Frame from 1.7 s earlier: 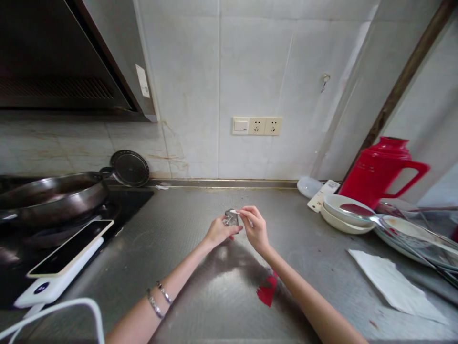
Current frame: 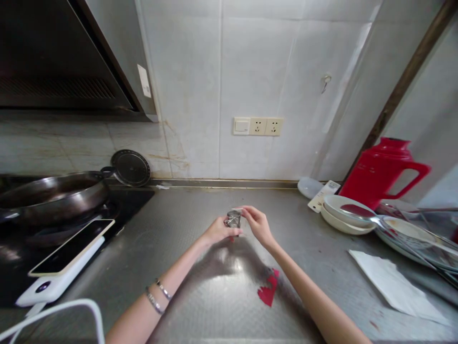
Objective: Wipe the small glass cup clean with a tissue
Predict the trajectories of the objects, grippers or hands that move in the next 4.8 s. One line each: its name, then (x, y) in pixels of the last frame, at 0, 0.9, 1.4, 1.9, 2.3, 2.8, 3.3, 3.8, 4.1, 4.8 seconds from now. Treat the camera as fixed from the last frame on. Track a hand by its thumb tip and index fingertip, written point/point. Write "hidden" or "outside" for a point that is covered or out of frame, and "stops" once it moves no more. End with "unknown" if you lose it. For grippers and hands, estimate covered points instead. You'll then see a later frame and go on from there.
small folded white tissue: (238, 209) (240, 207) (241, 206) (231, 213) (229, 221) (227, 218) (231, 215) (232, 211) (236, 214) (225, 218)
left hand: (243, 231)/(238, 226) (241, 238)/(229, 205) (243, 240)/(234, 211) (242, 240)/(237, 215) (239, 234)/(230, 210) (241, 235)/(232, 212) (238, 228)/(228, 212) (243, 231)/(236, 218) (240, 228)/(230, 216) (236, 228)/(231, 222)
right hand: (244, 210)/(238, 209) (232, 223)/(233, 208) (245, 210)/(240, 208) (242, 220)/(231, 214) (240, 227)/(227, 221) (238, 228)/(223, 220) (243, 223)/(233, 215) (241, 220)/(232, 214) (242, 216)/(236, 215) (240, 230)/(223, 223)

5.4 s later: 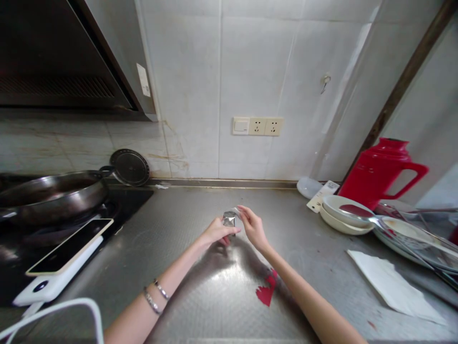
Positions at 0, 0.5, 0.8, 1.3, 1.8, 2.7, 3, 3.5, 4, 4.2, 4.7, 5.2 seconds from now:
small folded white tissue: (236, 210) (231, 208) (234, 209) (240, 211) (233, 208) (223, 212) (232, 207) (225, 211) (229, 211) (223, 213) (230, 217) (230, 215)
left hand: (241, 230)/(235, 223) (239, 224)/(236, 223) (238, 239)/(223, 199) (241, 235)/(232, 210) (240, 234)/(231, 210) (235, 234)/(233, 212) (241, 236)/(233, 216) (239, 229)/(232, 215) (239, 227)/(231, 214) (237, 226)/(231, 214) (236, 226)/(230, 212) (239, 224)/(230, 216)
right hand: (242, 214)/(236, 207) (227, 236)/(230, 208) (230, 225)/(234, 205) (240, 212)/(236, 210) (241, 217)/(233, 210) (233, 221)/(220, 218) (241, 210)/(232, 209) (235, 219)/(223, 214) (242, 224)/(225, 214) (236, 226)/(220, 217) (244, 228)/(230, 219) (241, 228)/(230, 218)

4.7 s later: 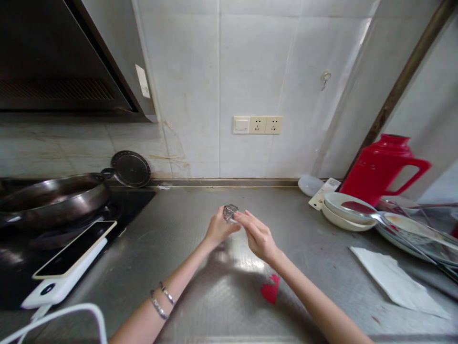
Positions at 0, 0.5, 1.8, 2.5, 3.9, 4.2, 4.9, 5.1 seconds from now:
small glass cup: (230, 214) (230, 216) (236, 221) (235, 223) (230, 215) (235, 220) (230, 215) (230, 216)
small folded white tissue: (233, 217) (233, 215) hidden (234, 208) (239, 218) (246, 206) (245, 210) (235, 203)
left hand: (239, 225)/(232, 212) (242, 223)/(233, 215) (244, 246)/(232, 204) (244, 239)/(233, 210) (240, 227)/(228, 207) (247, 233)/(234, 210) (241, 226)/(230, 211) (241, 226)/(231, 212)
right hand: (247, 228)/(234, 218) (244, 228)/(233, 218) (235, 226)/(236, 209) (242, 212)/(235, 207) (248, 220)/(237, 214) (253, 209)/(246, 203) (252, 213)/(245, 209) (244, 212)/(235, 204)

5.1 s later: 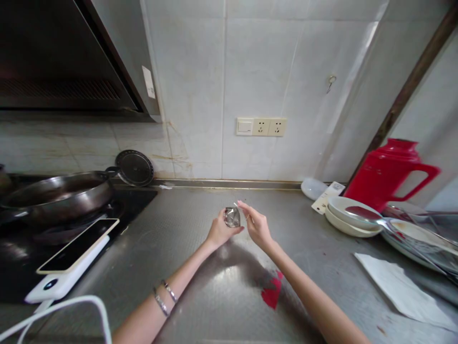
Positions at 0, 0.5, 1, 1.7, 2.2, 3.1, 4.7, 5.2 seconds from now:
small glass cup: (232, 217) (230, 217) (230, 216) (229, 216) (231, 215) (233, 219) (234, 222) (236, 229)
small folded white tissue: (237, 204) (230, 215) (238, 208) (235, 219) (237, 213) (240, 214) (234, 227) (247, 227)
right hand: (246, 213)/(237, 205) (241, 227)/(230, 216) (245, 221)/(234, 211) (245, 225)/(233, 218) (246, 222)/(235, 213) (244, 216)/(236, 212) (244, 247)/(231, 238) (258, 245)/(245, 234)

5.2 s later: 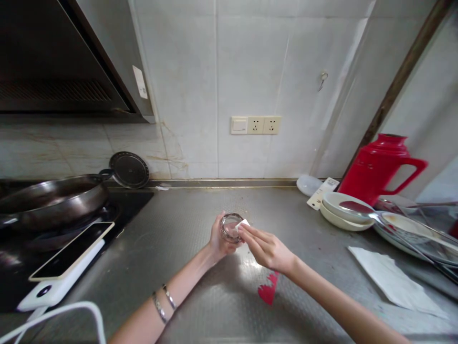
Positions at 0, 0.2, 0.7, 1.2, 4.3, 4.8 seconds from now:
small folded white tissue: (242, 226) (243, 221) (235, 218) (227, 229) (230, 230) (230, 235)
left hand: (225, 212)/(242, 226) (228, 214)/(247, 224) (228, 216)/(233, 233) (225, 215)/(239, 228) (227, 217)/(238, 234) unknown
right hand: (253, 243)/(239, 232) (250, 237)/(239, 222) (237, 236)/(225, 221) (236, 246)/(221, 236) (238, 248)/(227, 230) (239, 253)/(227, 236)

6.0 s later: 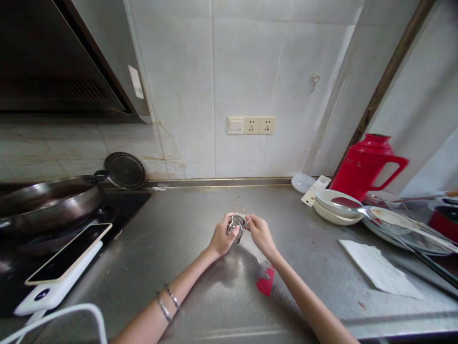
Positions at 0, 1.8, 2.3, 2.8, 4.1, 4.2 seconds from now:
small folded white tissue: (242, 217) (235, 227) (241, 218) (249, 211) (235, 213) (235, 213)
left hand: (240, 227)/(239, 218) (225, 216)/(237, 220) (221, 211)/(242, 219) (239, 228)/(239, 213) (241, 231)/(229, 206) (240, 231)/(229, 206)
right hand: (247, 215)/(244, 226) (251, 243)/(234, 235) (250, 231)/(241, 217) (258, 212)/(251, 217) (241, 220)/(233, 217) (241, 219)/(233, 216)

